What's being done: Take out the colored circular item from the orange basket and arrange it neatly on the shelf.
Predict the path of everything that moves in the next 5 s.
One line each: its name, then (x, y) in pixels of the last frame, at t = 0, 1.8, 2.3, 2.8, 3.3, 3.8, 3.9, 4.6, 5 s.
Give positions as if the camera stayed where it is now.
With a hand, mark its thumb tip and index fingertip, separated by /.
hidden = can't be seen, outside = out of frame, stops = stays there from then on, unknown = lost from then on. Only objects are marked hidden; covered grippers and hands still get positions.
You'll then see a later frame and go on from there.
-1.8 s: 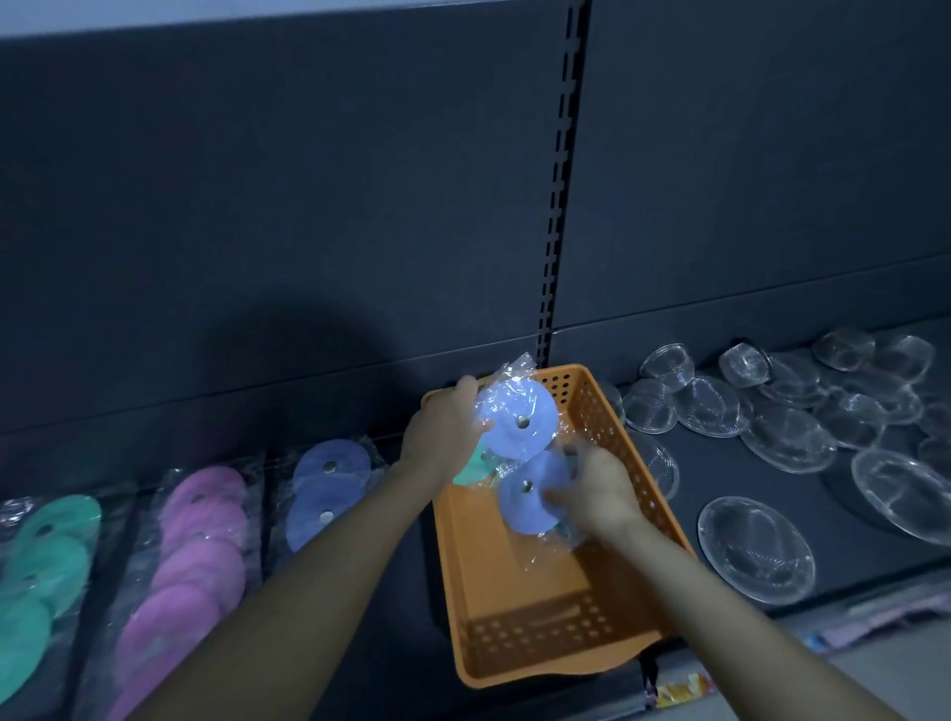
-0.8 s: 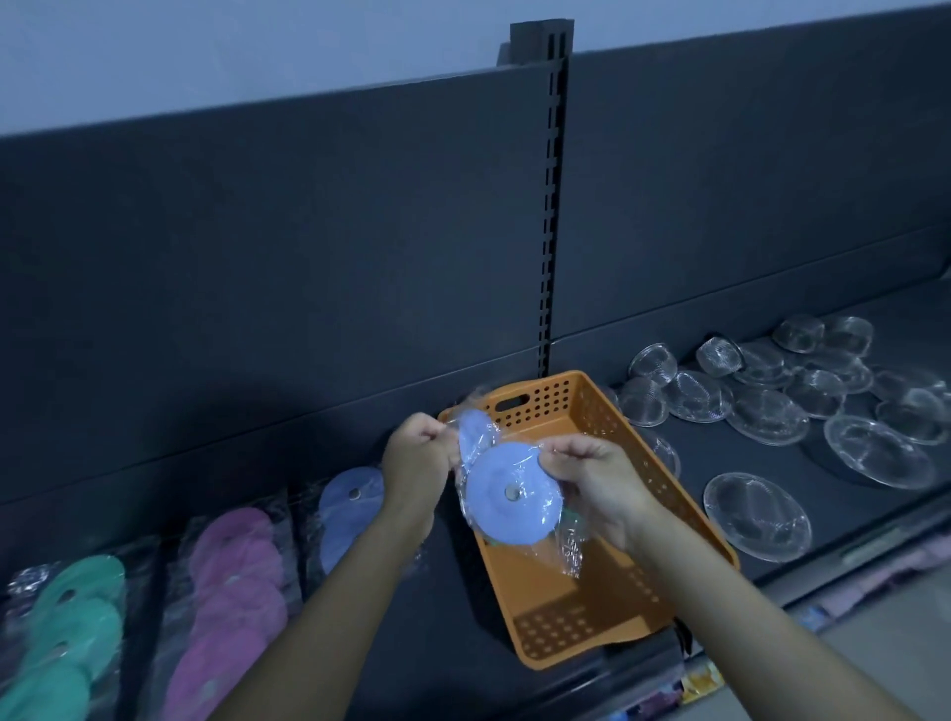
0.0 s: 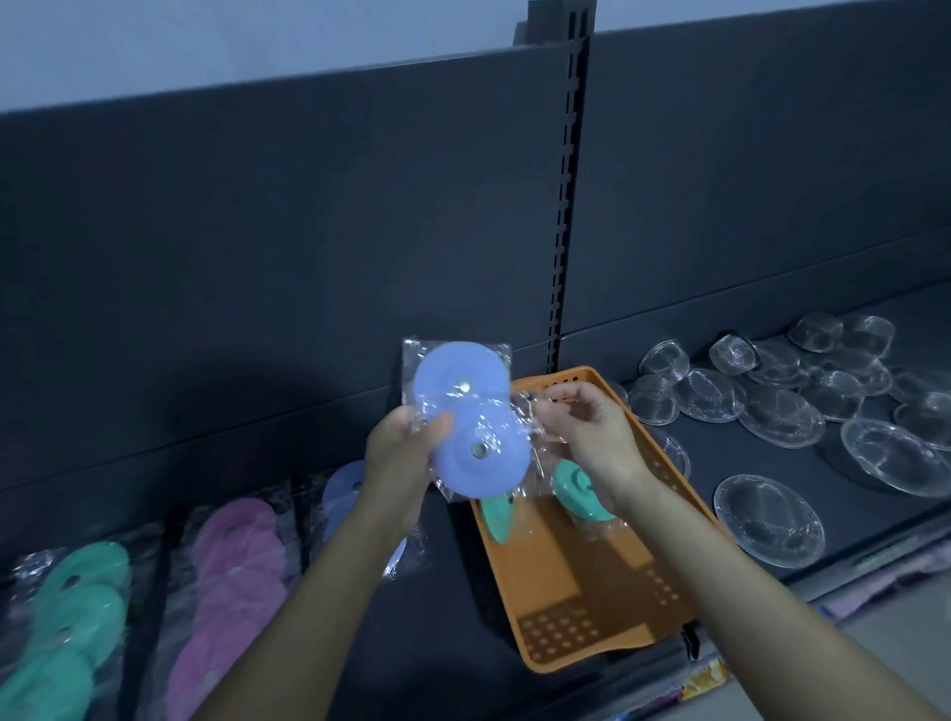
blue round lid in plastic wrap: (462, 381) (301, 430) (288, 446) (311, 437) (279, 513) (354, 565) (357, 563) (361, 571) (370, 565)
blue round lid in plastic wrap: (480, 447) (348, 477) (335, 489) (354, 491) (324, 561) (364, 629) (363, 633) (364, 632) (368, 625)
blue round lid in plastic wrap: hidden (459, 477) (465, 455) (426, 459) (380, 584) (422, 661) (426, 667) (431, 666) (429, 676)
left hand: (455, 421)/(453, 422) (310, 466)/(301, 472) (302, 479)/(306, 463) (333, 474)/(317, 493) (303, 552)/(313, 533) (352, 594)/(358, 597) (349, 584)/(346, 602) (320, 592)/(307, 619) (348, 557)/(367, 524)
right hand: (535, 410)/(543, 403) (446, 479)/(440, 448) (443, 477)/(441, 463) (367, 559)/(353, 473) (353, 589)/(331, 538) (384, 639)/(416, 557) (407, 622)/(413, 568) (440, 601)/(439, 613) (428, 609)/(441, 616)

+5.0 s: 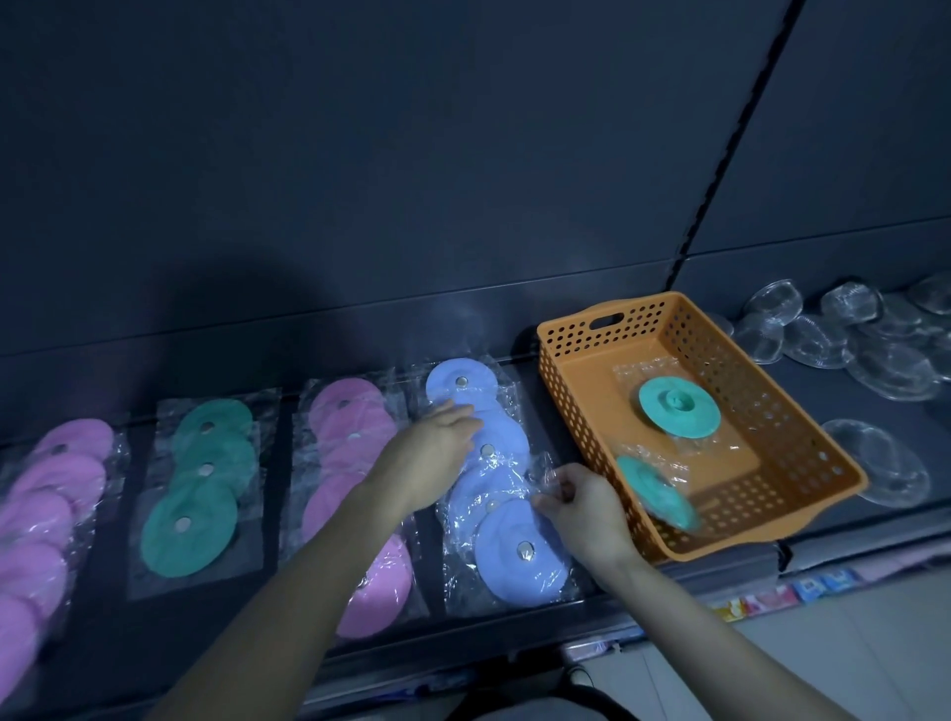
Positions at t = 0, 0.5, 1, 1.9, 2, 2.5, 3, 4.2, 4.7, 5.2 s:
green round lid in plastic wrap: (657, 492) (657, 492) (657, 492) (657, 492) (657, 492) (657, 492) (659, 506) (548, 332) (429, 386) (236, 496)
green round lid in plastic wrap: (679, 406) (679, 406) (679, 406) (679, 406) (679, 406) (669, 404) (660, 402) (575, 402) (465, 463) (267, 573)
left hand: (463, 437)/(477, 413) (472, 474)/(469, 420) (484, 470)/(488, 428) (499, 498)/(491, 432) (507, 488)/(495, 424) (660, 450)/(654, 422) (688, 499)/(641, 444) (505, 331)/(547, 336) (416, 428)/(420, 421) (194, 544)/(171, 540)
right hand: (534, 493)/(550, 499) (518, 493)/(544, 483) (524, 528)/(551, 460) (553, 492)/(551, 496) (549, 484)/(544, 457) (697, 414)/(690, 391) (673, 424)/(686, 393) (609, 369)/(604, 375) (498, 405)/(509, 424) (299, 512)/(322, 541)

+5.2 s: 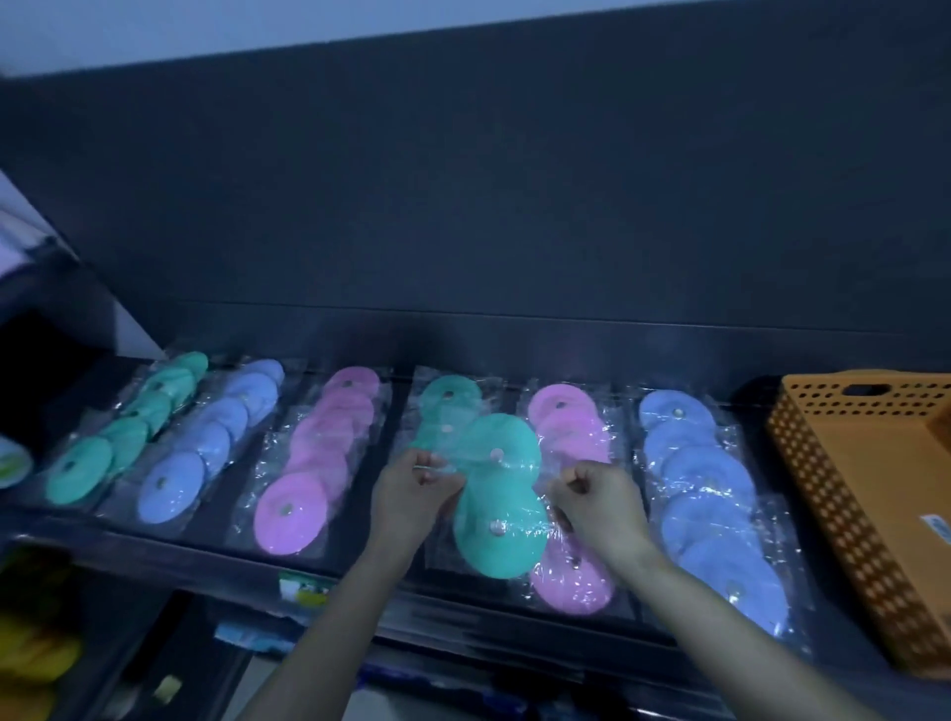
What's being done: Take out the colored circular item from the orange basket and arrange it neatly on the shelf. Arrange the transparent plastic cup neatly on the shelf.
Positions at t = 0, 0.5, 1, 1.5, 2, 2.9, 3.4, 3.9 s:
green round lid in plastic wrap: (496, 452) (434, 481) (430, 469) (432, 474) (436, 472) (436, 472) hidden hidden
green round lid in plastic wrap: (501, 525) (430, 546) (423, 532) (425, 538) (424, 537) (424, 537) hidden hidden
left hand: (457, 480)/(444, 470) (393, 500)/(392, 495) (408, 474)/(399, 450) (407, 476)/(398, 444) (412, 471)/(410, 438) (815, 517)/(817, 484) unknown
right hand: (542, 482)/(561, 512) (483, 506)/(488, 524) (474, 489)/(477, 506) (450, 539)/(477, 464) (485, 496)/(495, 501) outside outside outside

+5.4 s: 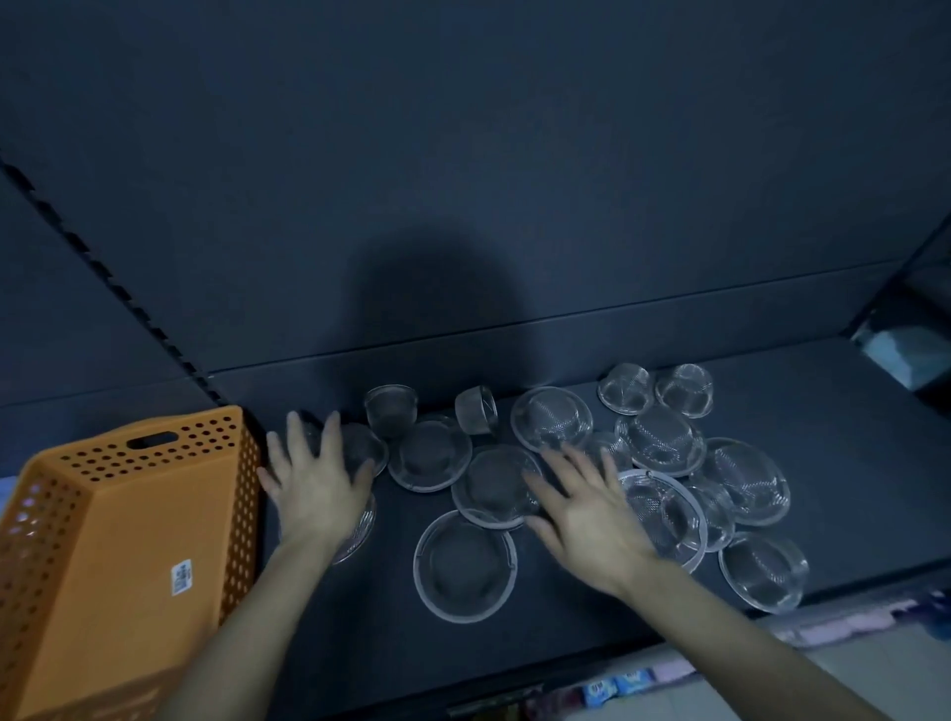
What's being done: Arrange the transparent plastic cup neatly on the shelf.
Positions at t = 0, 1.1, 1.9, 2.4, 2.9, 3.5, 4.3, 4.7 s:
shallow clear plastic dish: (348, 528) (348, 528) (349, 477) (328, 468) (328, 468) (328, 468) (323, 468) (335, 462)
shallow clear plastic dish: (465, 565) (465, 565) (513, 534) (517, 533) (557, 434) (539, 422) (437, 443) (434, 450)
shallow clear plastic dish: (498, 485) (583, 471) (591, 472) stops
small clear plastic cup: (302, 439) (448, 420) (444, 426) (442, 415) (440, 463) (437, 527) (442, 584) (442, 584)
small clear plastic cup: (358, 449) (494, 460) (487, 456) (487, 456) (478, 502) (496, 563) stops
small clear plastic cup: (391, 409) (391, 409) (391, 409) (481, 392) (478, 414) (482, 445) (498, 503) (498, 503)
left hand: (367, 461)/(333, 415) (486, 453)/(460, 406) (368, 483)/(340, 447) (477, 420)/(461, 376) (491, 490)/(483, 433) (472, 480)/(483, 423) (367, 484)/(368, 456) (362, 464)/(349, 433)
right hand: (533, 527)/(531, 479) (580, 507)/(568, 472) (512, 553)/(486, 493) (517, 552)/(493, 494) (550, 454)/(555, 406) (531, 432)/(538, 388) (429, 459)/(429, 407) (423, 457)/(430, 417)

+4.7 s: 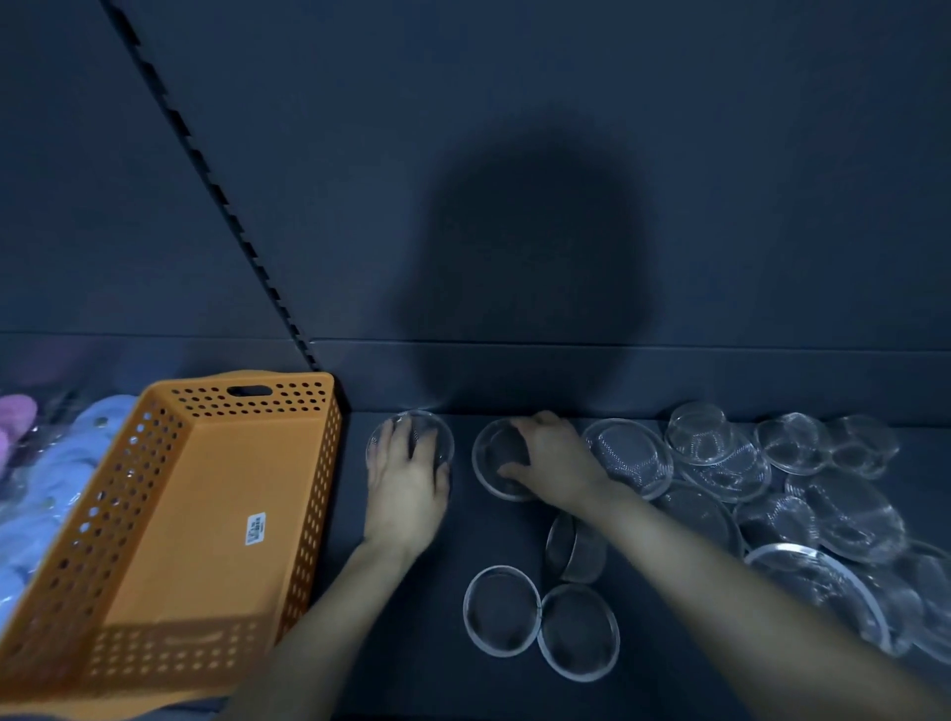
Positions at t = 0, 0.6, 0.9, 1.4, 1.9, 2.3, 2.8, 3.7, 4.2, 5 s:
shallow clear plastic dish: (627, 458) (592, 456) stops
shallow clear plastic dish: (695, 520) (695, 520) (695, 520) (695, 520) (695, 520) (695, 520) (695, 520) (695, 520) (695, 520) (705, 539)
shallow clear plastic dish: (817, 598) (817, 598) (817, 598) (817, 598) (817, 598) (817, 598) (817, 598) (817, 598) (817, 598) (802, 618)
small clear plastic cup: (502, 610) (502, 610) (502, 610) (507, 610) (573, 620) (665, 563) (929, 500) outside (934, 510) (928, 506)
small clear plastic cup: (578, 632) (578, 632) (578, 632) (578, 632) (595, 655) (704, 593) outside outside outside outside
small clear plastic cup: (575, 547) (575, 547) (584, 524) (615, 538) (667, 569) (772, 547) outside outside outside outside
left hand: (438, 459)/(430, 423) (507, 486)/(520, 438) (525, 518)/(523, 490) (530, 646)/(537, 548) (591, 671)/(581, 582) (682, 610)/(674, 512) outside/(943, 435) outside outside (730, 538)/(732, 493)
right hand: (501, 466)/(514, 424) (618, 481)/(586, 429) (582, 499)/(582, 454) (602, 559)/(608, 472) (644, 577)/(675, 519) (739, 548)/(779, 486) outside outside outside (842, 585)/(835, 549)

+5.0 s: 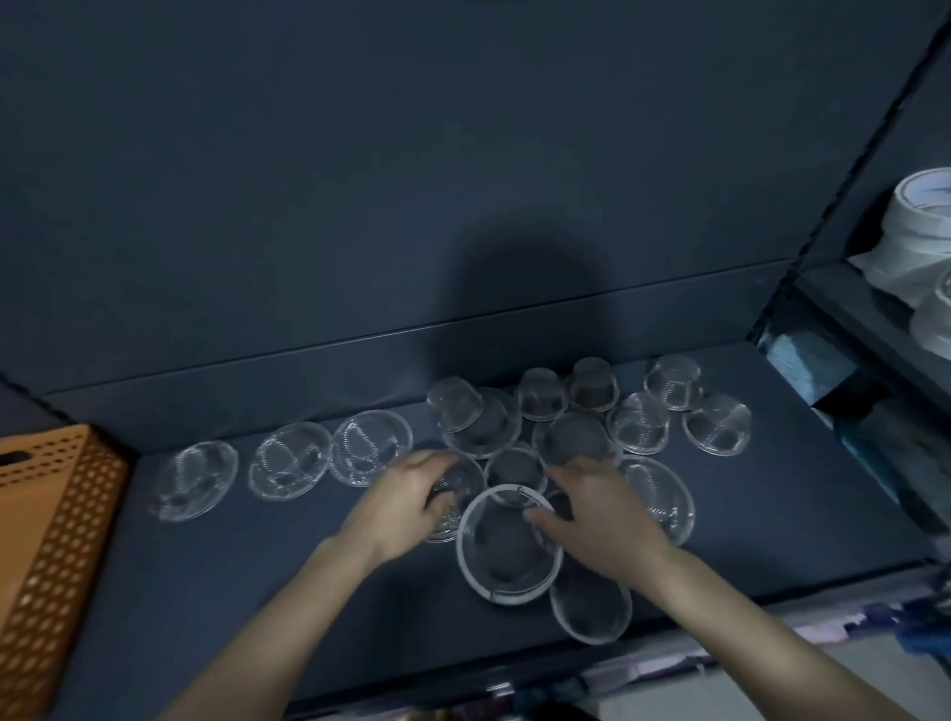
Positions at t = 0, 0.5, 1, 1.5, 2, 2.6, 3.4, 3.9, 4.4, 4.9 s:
shallow clear plastic dish: (449, 495) (416, 514) (269, 539) (195, 568) (183, 554) (161, 554) stops
shallow clear plastic dish: (510, 543) (484, 522) (333, 510) (272, 544) (270, 523) (272, 527) (272, 527) (272, 527) (272, 527) hidden
shallow clear plastic dish: hidden hidden (354, 525) (354, 525) (354, 525) (361, 512) (371, 516) (385, 520) stops
shallow clear plastic dish: (484, 424) (484, 424) (484, 424) (484, 424) (484, 424) (484, 424) (484, 424) (484, 424) (492, 425) (505, 402)
left hand: (456, 489)/(463, 449) (420, 532)/(420, 462) (260, 562)/(241, 502) (182, 594)/(162, 535) (171, 574)/(149, 526) (195, 558)/(179, 508) (332, 521)/(331, 478) (463, 446)/(477, 424) (486, 418)/(506, 395) (493, 417)/(504, 378)
right hand: (522, 505)/(540, 476) (502, 491)/(502, 499) (356, 501)/(350, 502) (321, 561)/(301, 556) (311, 528)/(298, 544) (354, 519)/(359, 476) (416, 499)/(425, 459) (560, 460)/(564, 421) (564, 458)/(569, 405) (566, 424)/(579, 389)

